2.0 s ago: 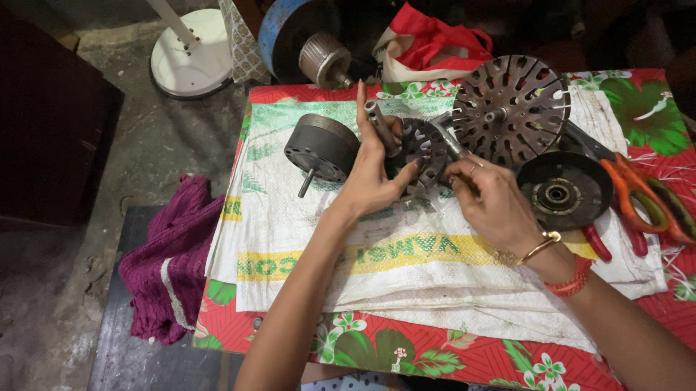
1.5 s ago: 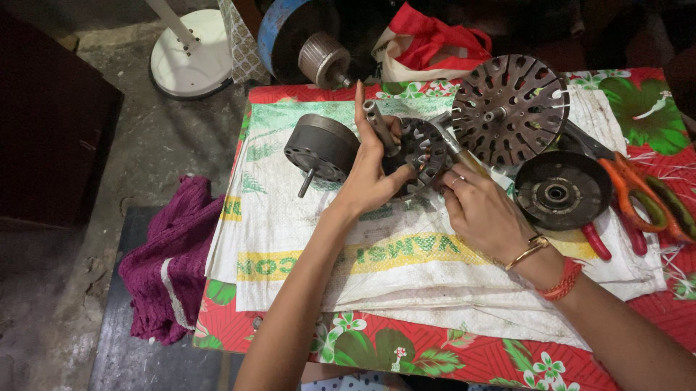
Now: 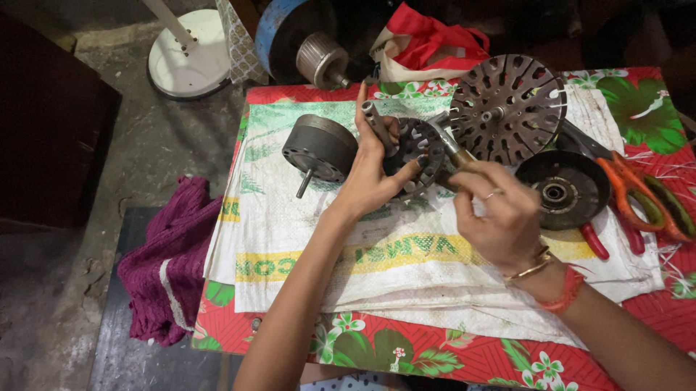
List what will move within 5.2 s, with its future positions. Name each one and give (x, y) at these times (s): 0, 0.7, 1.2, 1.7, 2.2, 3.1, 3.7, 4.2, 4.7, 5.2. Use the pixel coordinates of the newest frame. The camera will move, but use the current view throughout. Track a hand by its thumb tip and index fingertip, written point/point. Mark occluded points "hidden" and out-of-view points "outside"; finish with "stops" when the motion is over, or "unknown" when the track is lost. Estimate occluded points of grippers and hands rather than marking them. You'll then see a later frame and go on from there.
red-handled pliers: (609, 223) (609, 223) (609, 223) (604, 185) (559, 182) (451, 176) (456, 168) (462, 158) (462, 166) (457, 171)
orange-handled scissors: (622, 179) (624, 173) (636, 164) stops
round black motor cover: (561, 190) (579, 195) (560, 195) stops
left hand: (416, 165)/(358, 87) (419, 166)/(362, 90) (417, 167)/(360, 91) (409, 160)/(362, 90) (395, 152)/(361, 85) (383, 132)/(376, 92) stops
right hand: (463, 183)/(456, 175) (618, 219)/(628, 195) (596, 231)/(632, 194) (592, 224)/(634, 187) (598, 187)/(625, 149) (511, 189)/(504, 152) (509, 188)/(503, 148) (520, 176)/(508, 137) (520, 183)/(507, 144) (498, 182)/(497, 146)

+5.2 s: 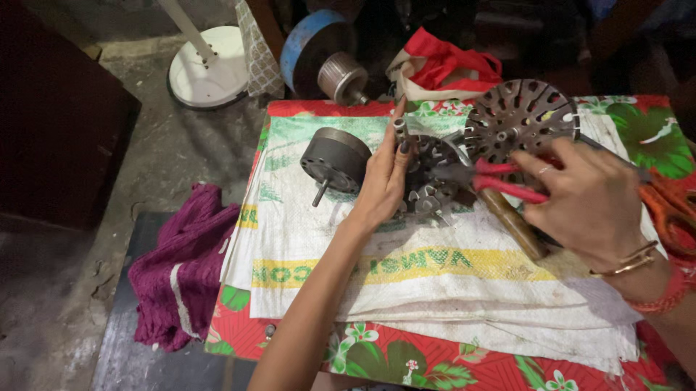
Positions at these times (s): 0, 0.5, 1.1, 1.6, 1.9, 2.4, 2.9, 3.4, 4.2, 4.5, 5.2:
red-handled pliers: (482, 177) (492, 175) (614, 151) (611, 164) stops
left hand: (408, 140)/(399, 99) (406, 140)/(398, 101) (404, 138)/(396, 98) (405, 137)/(391, 96) (402, 138)/(386, 96) (401, 136)/(378, 96) (401, 144)/(362, 99) (416, 183)/(418, 140) (449, 197)/(453, 157) (444, 183)/(446, 145) (438, 177)/(448, 160)
right hand: (516, 192)/(516, 157) (533, 197)/(528, 161) (617, 175)/(640, 154) (461, 210)/(468, 200) (466, 200)/(460, 190) (495, 191)/(478, 201) (448, 236)/(440, 229) (454, 223)/(445, 215) (469, 214)/(461, 223) (469, 224)/(460, 236) (491, 186)/(476, 188)

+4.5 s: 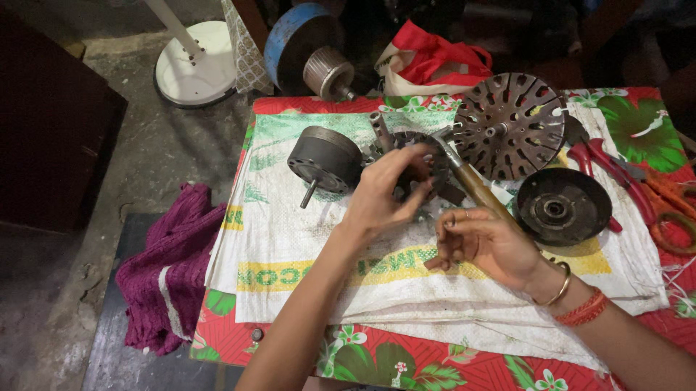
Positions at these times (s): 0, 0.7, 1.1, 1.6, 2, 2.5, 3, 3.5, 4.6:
left hand: (428, 184)/(429, 146) (423, 178)/(432, 161) (416, 179)/(429, 170) (419, 181)/(431, 171) (416, 186)/(425, 179) (418, 187)/(425, 178) (416, 188)/(426, 178) (395, 177)/(403, 137) (405, 187)/(415, 124)
right hand: (455, 225)/(445, 237) (476, 186)/(461, 188) (458, 200)/(450, 190) (458, 198)/(451, 186) (448, 205)/(446, 195) (445, 213)/(441, 199) (442, 218)/(436, 207) (439, 223)/(434, 209) (452, 218)/(430, 212)

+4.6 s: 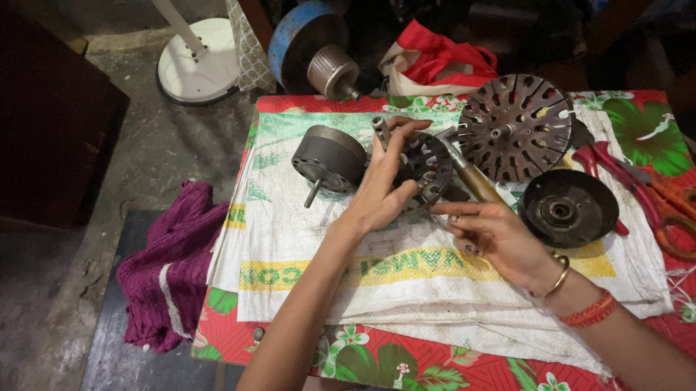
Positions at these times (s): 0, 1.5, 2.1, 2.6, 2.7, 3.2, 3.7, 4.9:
left hand: (412, 189)/(423, 125) (430, 193)/(420, 119) (421, 195)/(422, 119) (421, 206)/(425, 119) (422, 207)/(426, 119) (422, 208)/(427, 119) (422, 207)/(427, 119) (436, 215)/(425, 118)
right hand: (458, 220)/(435, 213) (484, 207)/(446, 185) (452, 230)/(443, 216) (443, 239)/(432, 220) (445, 236)/(435, 218) (448, 234)/(432, 218) (445, 232)/(429, 219) (457, 224)/(435, 207)

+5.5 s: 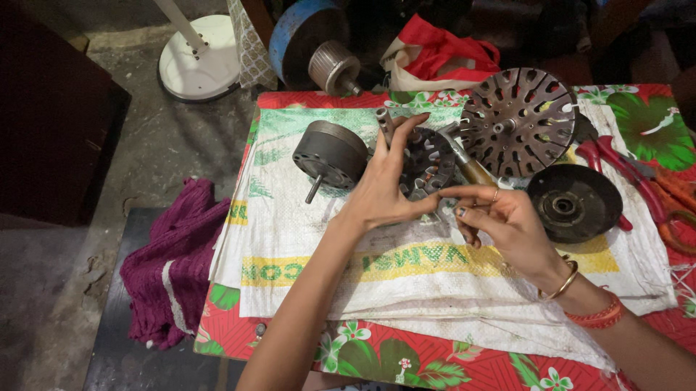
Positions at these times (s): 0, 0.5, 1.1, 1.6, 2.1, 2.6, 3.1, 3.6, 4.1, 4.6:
left hand: (436, 199)/(419, 112) (445, 210)/(422, 114) (445, 200)/(411, 116) (446, 225)/(420, 119) (442, 218)/(423, 115) (440, 213)/(411, 112) (440, 199)/(410, 112) (438, 194)/(412, 112) (444, 196)/(409, 113) (432, 194)/(417, 113)
right hand: (462, 215)/(444, 196) (450, 221)/(445, 209) (472, 191)/(470, 180) (459, 215)/(455, 206) (453, 224)/(441, 209) (448, 214)/(445, 199) (452, 211)/(450, 191) (460, 208)/(454, 200) stops

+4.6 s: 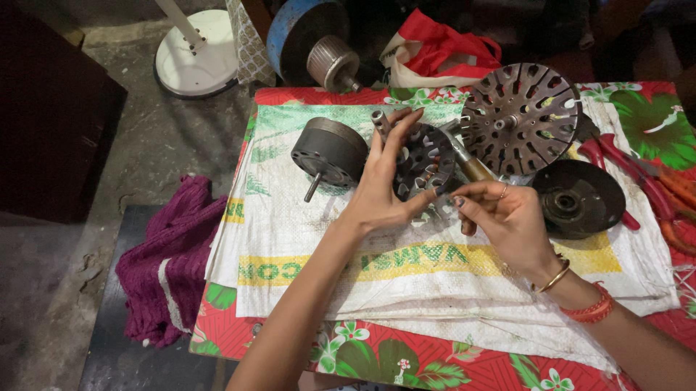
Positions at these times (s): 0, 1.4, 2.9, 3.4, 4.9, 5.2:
left hand: (432, 193)/(417, 111) (419, 176)/(421, 116) (424, 227)/(415, 112) (428, 216)/(414, 112) (425, 183)/(418, 111) (427, 177)/(419, 114)
right hand: (461, 206)/(453, 196) (466, 192)/(459, 177) (455, 223)/(436, 214) (466, 215)/(437, 210) (474, 203)/(456, 189) (477, 198)/(461, 185)

